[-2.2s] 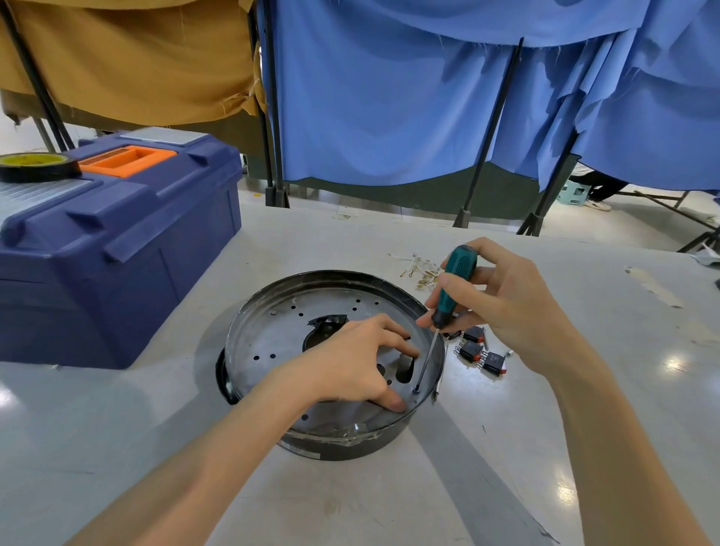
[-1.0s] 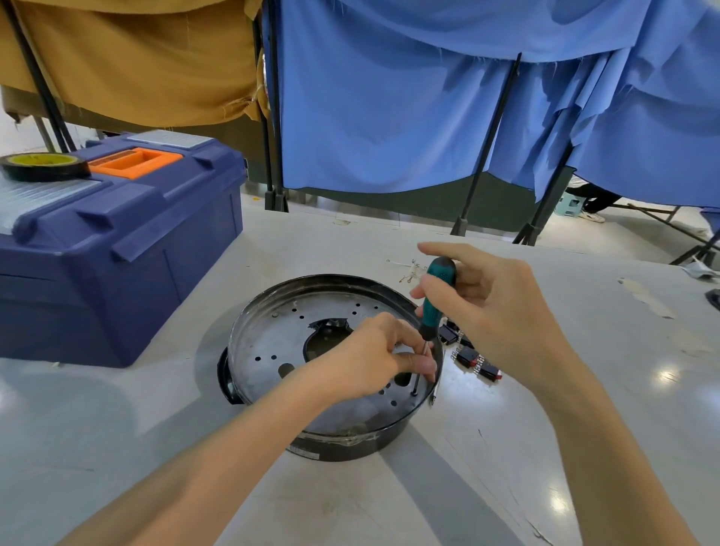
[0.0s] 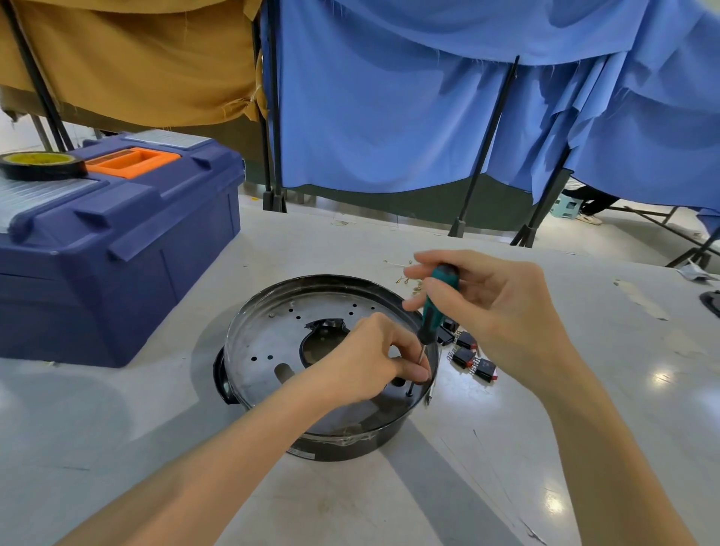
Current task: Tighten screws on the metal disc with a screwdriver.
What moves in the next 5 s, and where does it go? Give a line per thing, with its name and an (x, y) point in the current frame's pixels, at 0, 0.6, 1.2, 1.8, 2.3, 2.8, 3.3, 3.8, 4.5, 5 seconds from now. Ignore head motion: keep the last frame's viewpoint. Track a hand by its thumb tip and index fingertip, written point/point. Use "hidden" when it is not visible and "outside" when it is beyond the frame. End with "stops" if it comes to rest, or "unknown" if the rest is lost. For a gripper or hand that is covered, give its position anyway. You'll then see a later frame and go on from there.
right hand: (424, 282)/(418, 253) (408, 296)/(439, 281) (419, 294)/(416, 248) (415, 291)/(440, 271) (413, 279)/(450, 274) (407, 293)/(419, 260) (417, 296)/(420, 256) (418, 294)/(432, 262) (424, 294)/(419, 260) (415, 296)/(422, 265)

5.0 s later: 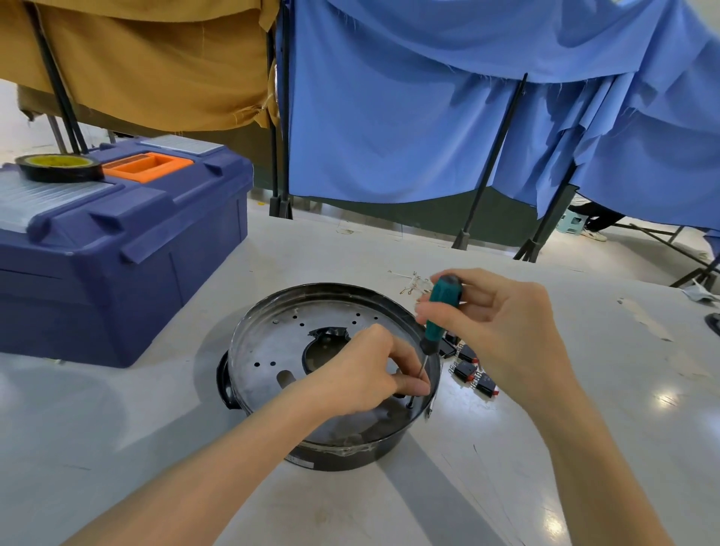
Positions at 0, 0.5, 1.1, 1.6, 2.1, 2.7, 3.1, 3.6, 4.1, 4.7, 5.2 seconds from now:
teal-handled screwdriver: (435, 322) (451, 329) (435, 324) (446, 326) (445, 323) (440, 323) (450, 325) (449, 323) (453, 327) (445, 329) (435, 324)
left hand: (431, 385)/(429, 385) (436, 385)/(434, 386) (432, 383)/(429, 386) (436, 382)/(432, 386) (432, 378)/(432, 381) (430, 385)/(432, 387) (431, 383)/(434, 383) (428, 385)/(434, 383) (426, 389)/(432, 388) (421, 392)/(426, 393) (394, 375)/(422, 381)
right hand: (419, 309)/(427, 278) (421, 294)/(467, 301) (429, 306)/(427, 272) (418, 304)/(444, 290) (421, 297)/(452, 291) (410, 302)/(433, 290) (430, 293)/(456, 288) (428, 293)/(454, 280) (431, 292)/(461, 288) (418, 291)/(448, 301) (413, 293)/(432, 292)

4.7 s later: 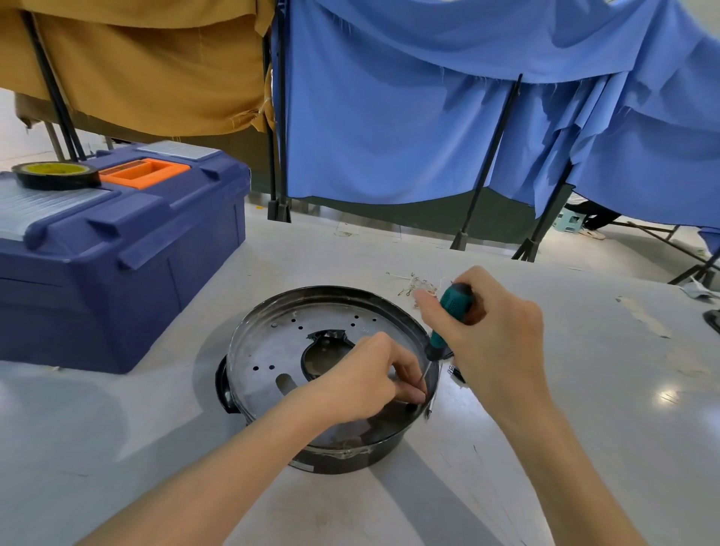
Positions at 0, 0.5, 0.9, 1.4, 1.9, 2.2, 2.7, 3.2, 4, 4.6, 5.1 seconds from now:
teal-handled screwdriver: (442, 330) (430, 326) (452, 330) (470, 345) (461, 378) (465, 380) (483, 288) (315, 260) (258, 302) (227, 342) (227, 342)
left hand: (420, 393)/(425, 394) (393, 376)/(420, 382) (415, 401)/(424, 385) (404, 395)/(412, 380) (402, 389)/(411, 382) (412, 399)/(419, 393) (483, 345)/(472, 345) (308, 269)/(305, 284) (236, 312)/(240, 300) (313, 301)/(311, 276) (308, 309)/(311, 274)
right hand: (414, 292)/(444, 302) (409, 295)/(429, 293) (447, 291)/(463, 306) (429, 337)/(452, 343) (436, 370)/(431, 370) (429, 367)/(434, 371) (497, 224)/(467, 254) (406, 324)/(400, 313) (424, 345)/(404, 299) (498, 351)/(492, 346) (487, 365)/(487, 369)

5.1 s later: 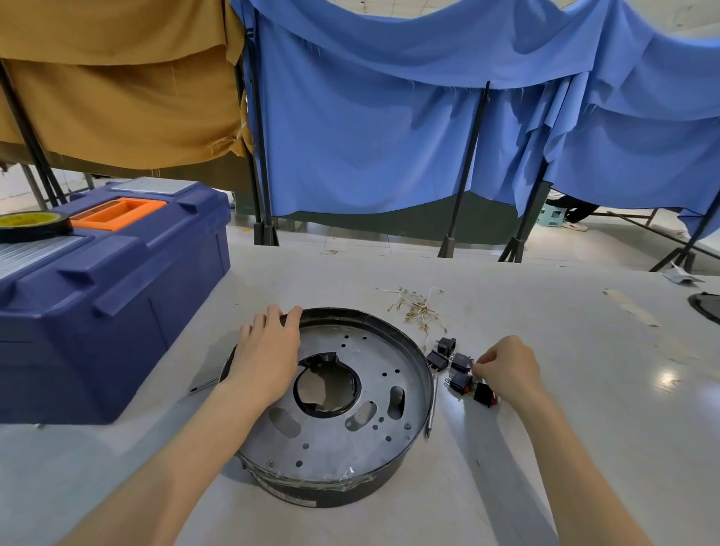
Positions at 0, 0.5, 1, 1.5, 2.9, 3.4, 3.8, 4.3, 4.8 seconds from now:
round black housing with perforated metal disc: (327, 400) (328, 400) (323, 423) (322, 447) (317, 446) (317, 445) (317, 444) (318, 444) (311, 444)
small silver screw: hidden hidden (443, 305) (380, 349) hidden hidden hidden hidden hidden
left hand: (297, 335)/(297, 299) (298, 339)/(299, 300) (308, 340)/(316, 305) (381, 348)/(377, 330) (386, 385)/(387, 379) (395, 389)/(387, 386) (411, 385)/(398, 380) (407, 389)/(398, 373) (407, 422)/(383, 367)
right hand: (483, 374)/(483, 377) (477, 368)/(484, 376) (449, 316)/(449, 315) (381, 353)/(380, 346) (388, 344)/(382, 354) (388, 344)/(381, 354) (389, 344)/(381, 355) (384, 350)/(378, 362) (398, 357)/(383, 359)

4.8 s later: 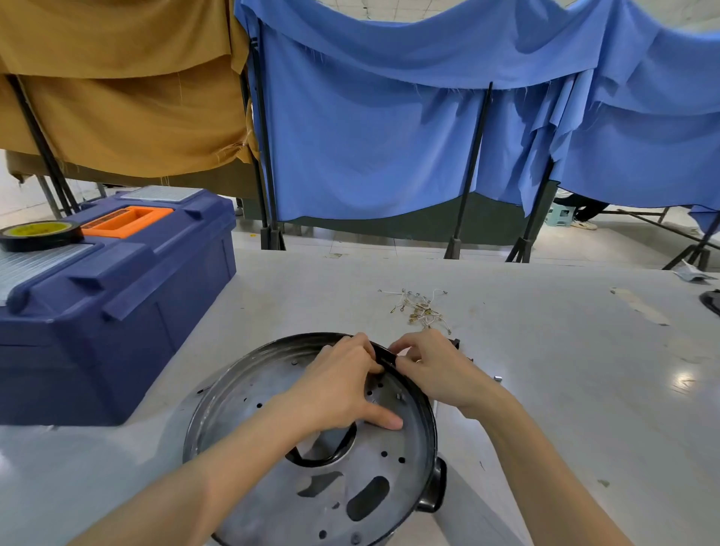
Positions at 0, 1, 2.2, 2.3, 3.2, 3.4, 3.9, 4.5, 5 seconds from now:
round black housing with perforated metal disc: (313, 444) (305, 394) (306, 394) (306, 394) (308, 392) (309, 392) (310, 385) (305, 333) (297, 316)
small metal nut: (497, 379) hidden hidden hidden hidden hidden hidden hidden (390, 323)
left hand: (408, 422)/(385, 368) (376, 413)/(401, 372) (433, 452)/(374, 416) (434, 470)/(375, 415) (359, 463)/(379, 419) (363, 464)/(388, 398) (365, 455)/(379, 411) (351, 339)/(360, 309) (332, 310)/(341, 287)
right hand: (400, 358)/(384, 360) (490, 355)/(471, 351) (432, 348)/(428, 345) (431, 349)/(427, 345) (428, 347)/(425, 344) (427, 347)/(424, 344) (429, 360)/(428, 355) (407, 355)/(410, 349) (394, 327)/(395, 321)

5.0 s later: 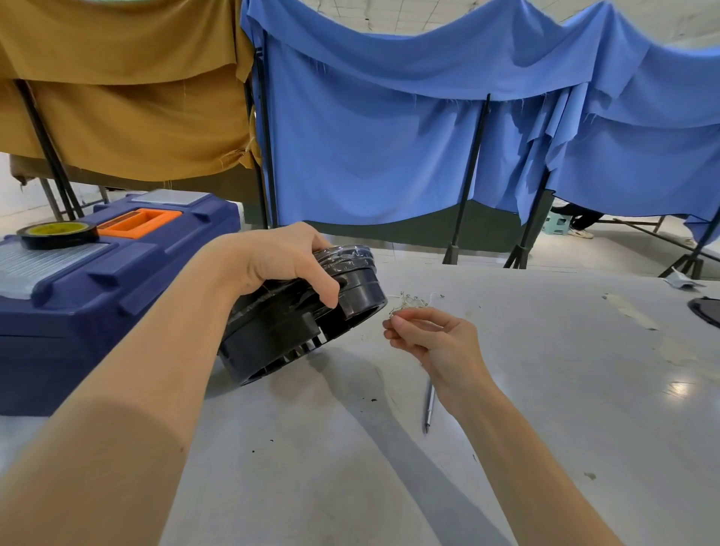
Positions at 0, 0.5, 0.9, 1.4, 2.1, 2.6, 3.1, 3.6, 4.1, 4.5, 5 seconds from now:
round black housing with perforated metal disc: (302, 313) (301, 308) (300, 307) (300, 307) (305, 310) (306, 311) (311, 316) (319, 359) (312, 384) (310, 387) (309, 394)
small metal nut: (389, 320) (386, 308) (371, 303) hidden hidden hidden hidden hidden hidden hidden hidden
left hand: (335, 307)/(343, 287) (334, 293)/(345, 237) (333, 286)/(339, 237) (330, 288)/(336, 239) (341, 300)/(345, 245) (342, 300)/(348, 248) (356, 311)/(360, 253) (389, 401)/(399, 327) (366, 470)/(387, 399) (385, 403)/(385, 381) (370, 427)/(388, 395)
right hand: (393, 325)/(394, 319) (388, 312)/(391, 308) (373, 309)/(379, 303) (375, 304)/(380, 299) (380, 305)/(386, 302) (384, 297)/(400, 296) (401, 306)/(406, 311) (410, 358)/(425, 321) (386, 404)/(394, 355) (387, 409)/(390, 373) (383, 422)/(393, 395)

